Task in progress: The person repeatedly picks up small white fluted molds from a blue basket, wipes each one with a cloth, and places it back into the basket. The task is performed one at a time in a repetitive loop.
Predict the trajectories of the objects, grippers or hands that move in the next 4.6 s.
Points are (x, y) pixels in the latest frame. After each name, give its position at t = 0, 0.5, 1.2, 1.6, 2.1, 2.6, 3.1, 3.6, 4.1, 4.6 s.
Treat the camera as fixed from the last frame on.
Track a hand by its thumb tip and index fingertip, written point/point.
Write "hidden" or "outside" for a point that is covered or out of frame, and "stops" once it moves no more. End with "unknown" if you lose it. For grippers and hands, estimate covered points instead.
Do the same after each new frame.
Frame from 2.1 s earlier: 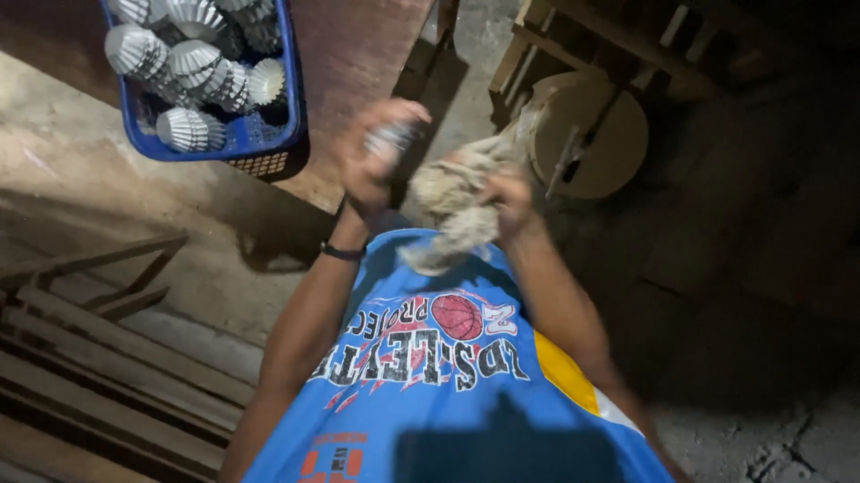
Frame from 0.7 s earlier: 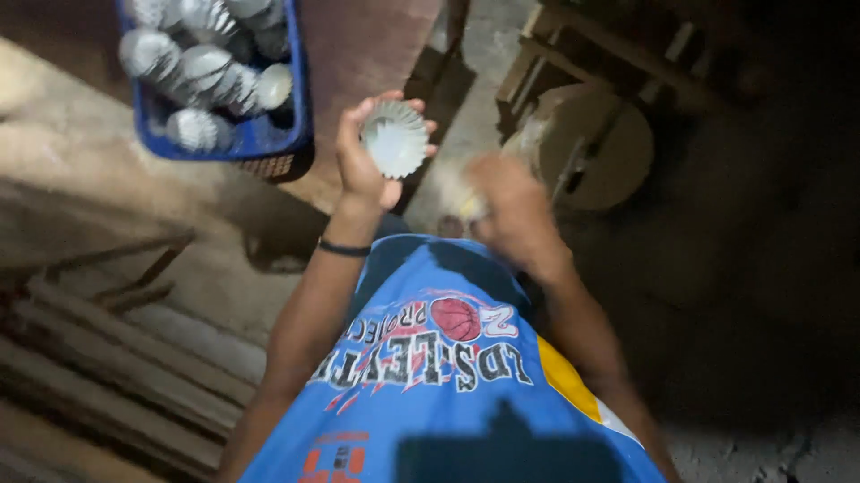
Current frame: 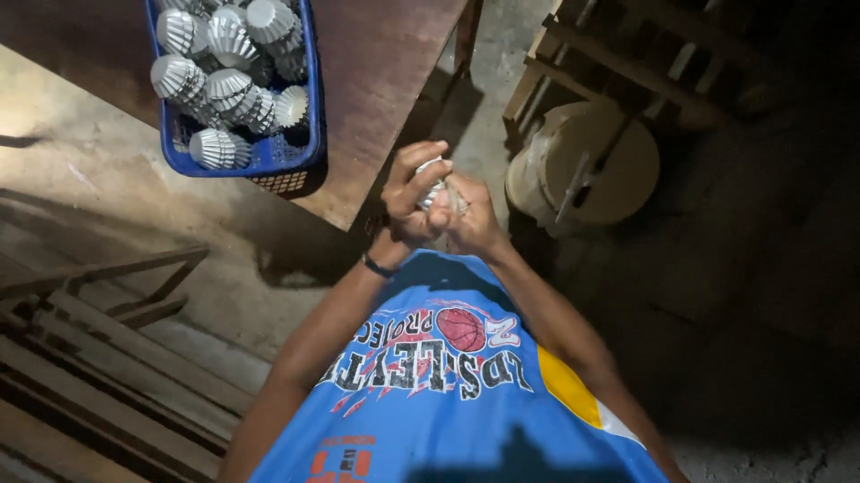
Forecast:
dirty beige cloth: (454, 200) (423, 200) (467, 252) (512, 239) (514, 210) (447, 181) (422, 194) (418, 189) (413, 187) (400, 174)
small white fluted mold: (430, 182) (441, 195) (456, 212) (440, 188) (185, 129) (240, 154) (247, 157) (221, 142) (214, 146) (214, 146)
left hand: (446, 221)/(451, 167) (427, 149)/(455, 161) (456, 255)/(472, 222) (425, 223)/(448, 188) (179, 112)/(157, 106) (230, 145)/(219, 129) (230, 135)/(231, 135) (181, 109)/(194, 112) (167, 118)/(158, 99) (252, 189)/(248, 180)
right hand: (435, 213)/(437, 200) (410, 263)/(418, 198) (438, 244)/(439, 238) (528, 220)/(525, 200) (535, 201)/(530, 175) (465, 172)/(468, 147) (437, 187)/(443, 163) (432, 183)/(441, 159) (425, 179)/(436, 157) (413, 165)/(414, 147)

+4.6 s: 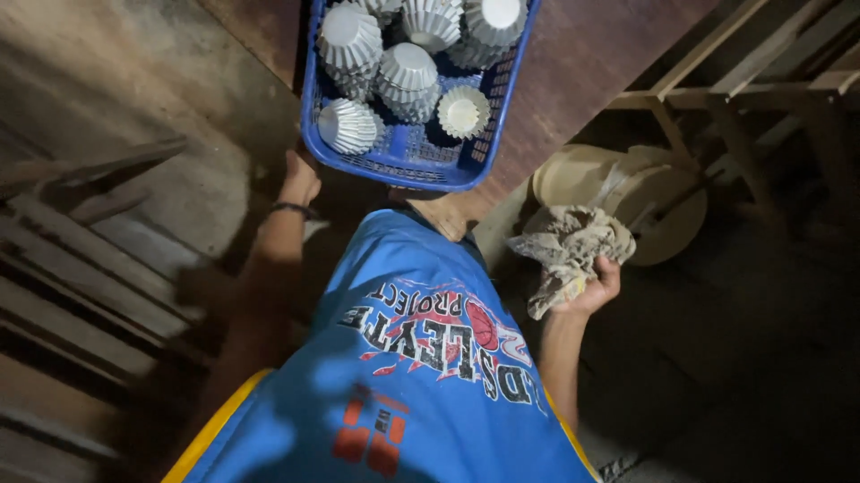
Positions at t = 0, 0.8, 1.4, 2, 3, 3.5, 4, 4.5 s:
dirty beige cloth: (574, 250) (580, 246) (589, 290) (559, 263) (646, 307) (652, 304) (715, 322) (694, 324)
small white fluted mold: (464, 113) (464, 113) (480, 109) (576, 221) (650, 274) (674, 292) (670, 310) (656, 305)
left hand: (338, 154)/(333, 140) (445, 152)/(447, 142) (478, 139)/(496, 75) (584, 279)/(612, 184) (646, 268)/(673, 255) (673, 295)/(690, 275) (681, 293)/(707, 281) (665, 289)/(682, 272)
right hand: (604, 257)/(593, 224) (625, 247)/(614, 220) (624, 300)/(622, 273) (575, 236)/(560, 216) (646, 319)/(645, 286) (634, 325)/(664, 294) (695, 336)/(726, 314) (690, 329)/(692, 317)

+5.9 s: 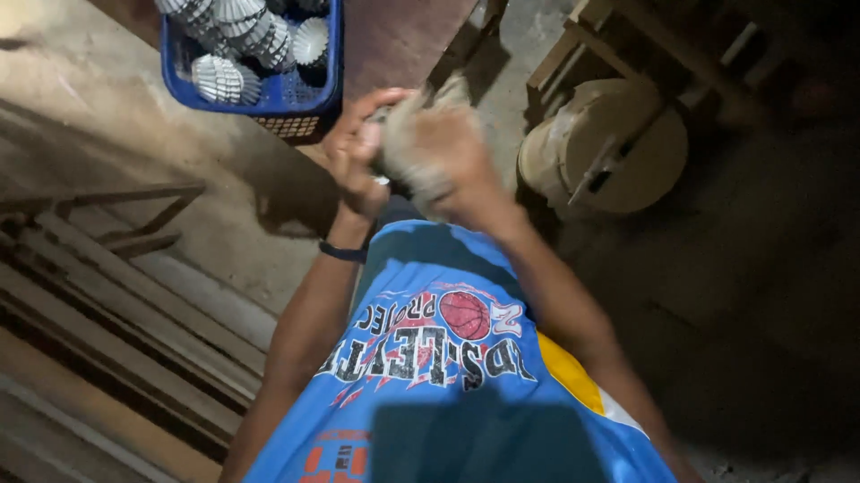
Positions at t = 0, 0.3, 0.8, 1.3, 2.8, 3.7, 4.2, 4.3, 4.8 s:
dirty beige cloth: (419, 141) (416, 128) (418, 107) (381, 133) (417, 139) (440, 168) (344, 72) (313, 67) (367, 57)
small white fluted mold: (382, 141) (359, 133) (344, 130) (341, 151) (199, 76) stops
small white fluted mold: (309, 40) (309, 40) (309, 40) (309, 40) (309, 40) (305, 43) (301, 56) (280, 40) (356, 66)
left hand: (377, 131)/(400, 98) (367, 121)/(387, 86) (317, 126)/(331, 81) (345, 145)/(344, 118) (203, 81)/(197, 82) (307, 66)/(293, 2) (273, 100)/outside (258, 89)/outside (321, 41)/(357, 16)
right hand: (426, 155)/(416, 134) (439, 147)/(412, 100) (425, 126)/(420, 81) (364, 138)/(361, 118) (438, 106)/(433, 100) (444, 150)/(465, 145) (310, 65)/(330, 43) (278, 58)/(291, 43) (354, 86)/(377, 47)

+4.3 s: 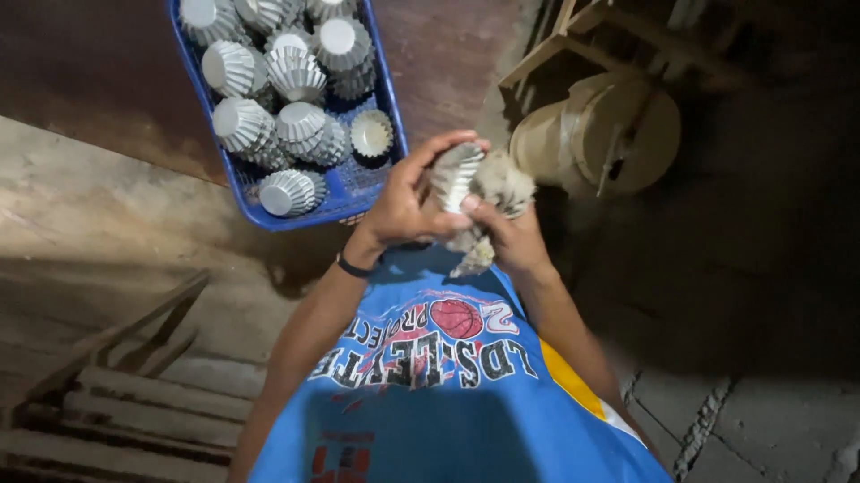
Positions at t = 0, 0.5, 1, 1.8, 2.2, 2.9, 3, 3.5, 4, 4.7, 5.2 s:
dirty beige cloth: (497, 195) (535, 170) (596, 217) (605, 222) (628, 215) (570, 251) (585, 236) (571, 213) (533, 243) (486, 207) (488, 219)
small white fluted mold: (456, 177) (489, 167) (543, 186) (553, 205) (580, 220) (520, 211) (511, 211) (521, 214) (482, 192) (295, 190) (283, 197)
left hand: (476, 236)/(474, 135) (473, 161)/(488, 125) (537, 165)/(561, 149) (568, 208)/(567, 182) (609, 223)/(603, 188) (528, 206)/(539, 182) (521, 210)/(531, 180) (535, 216)/(546, 181) (489, 187)/(494, 169) (298, 178)/(273, 166) (385, 148)/(383, 113)
right hand: (461, 194)/(465, 177) (521, 195)/(547, 161) (607, 229)/(596, 204) (583, 262)/(584, 231) (619, 241)/(604, 216) (582, 245)/(559, 243) (598, 234)/(583, 225) (567, 239)/(565, 208) (544, 243)/(535, 234) (505, 209)/(483, 200) (501, 222)/(483, 210)

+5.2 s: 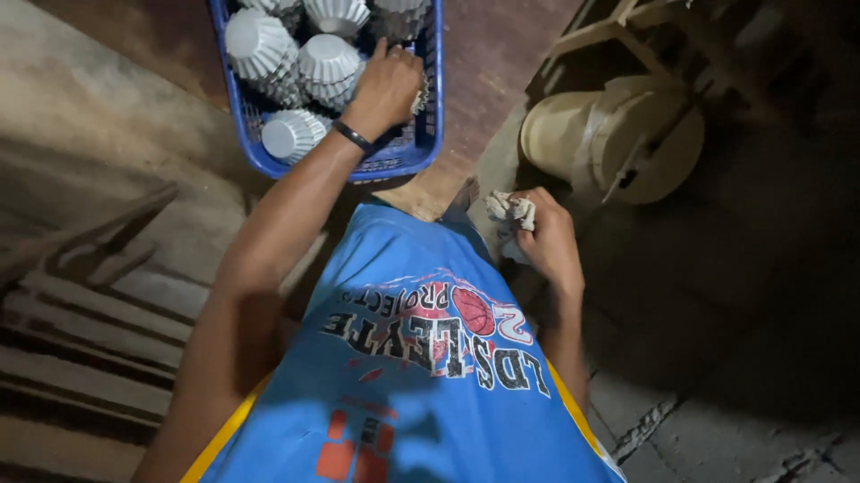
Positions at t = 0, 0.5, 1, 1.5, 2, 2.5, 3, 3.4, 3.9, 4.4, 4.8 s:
dirty beige cloth: (511, 217) (527, 188) (502, 218) (654, 236) (596, 251) (720, 266) (644, 285) (662, 248) (654, 241) (598, 227) (616, 253)
small white fluted mold: (414, 93) (442, 140) (457, 191) (568, 230) (612, 254) (628, 267) (669, 268) (649, 260) (639, 253) (630, 243) (597, 248)
left hand: (409, 106)/(417, 66) (461, 170)/(470, 96) (464, 217)/(454, 136) (562, 240)/(576, 183) (620, 249)/(606, 204) (616, 265)/(612, 223) (664, 268)/(674, 233) (631, 250)/(655, 220) (639, 233)/(657, 207) (635, 220)/(643, 203) (589, 236)/(601, 210)
right hand: (524, 224)/(508, 206) (529, 185)/(530, 167) (499, 211)/(510, 183) (667, 218)/(705, 201) (579, 275)/(593, 237) (681, 278)/(706, 255) (660, 331)/(618, 255) (646, 254)/(648, 234) (644, 257)/(640, 237) (598, 257)/(596, 226) (608, 281)/(605, 249)

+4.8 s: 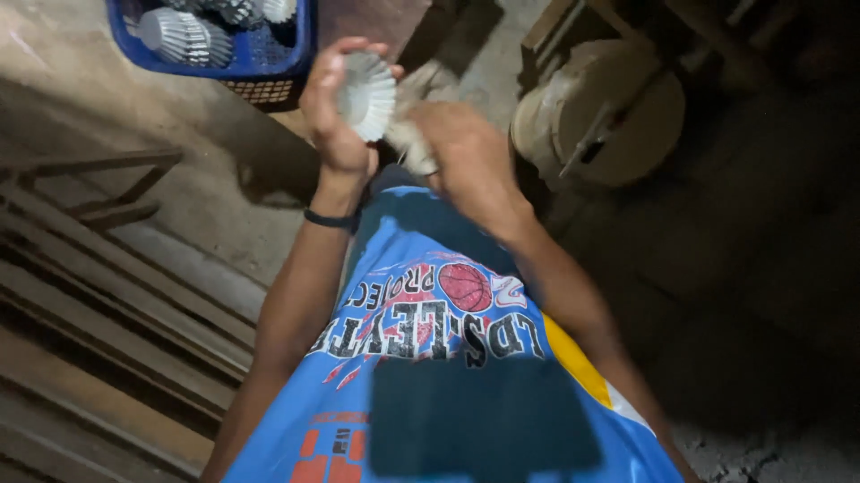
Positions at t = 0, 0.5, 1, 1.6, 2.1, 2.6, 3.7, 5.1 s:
dirty beige cloth: (417, 123) (426, 140) (429, 154) (452, 113) (420, 103) (434, 145) (403, 116) (404, 121)
small white fluted mold: (364, 95) (398, 112) (388, 107) (388, 108) (357, 102) (401, 117) (371, 92) (188, 44)
left hand: (336, 67)/(363, 44) (410, 116)/(437, 89) (407, 109)/(411, 78) (372, 100)/(393, 64) (313, 94)/(328, 52) (372, 111)/(387, 77) (350, 77)/(364, 67) (307, 40)/outside
right hand: (412, 161)/(402, 117) (410, 157)/(399, 133) (424, 183)/(417, 151) (440, 138)/(440, 117) (410, 134)/(415, 109) (431, 156)/(439, 161) (380, 109)/(387, 101) (424, 106)/(427, 90)

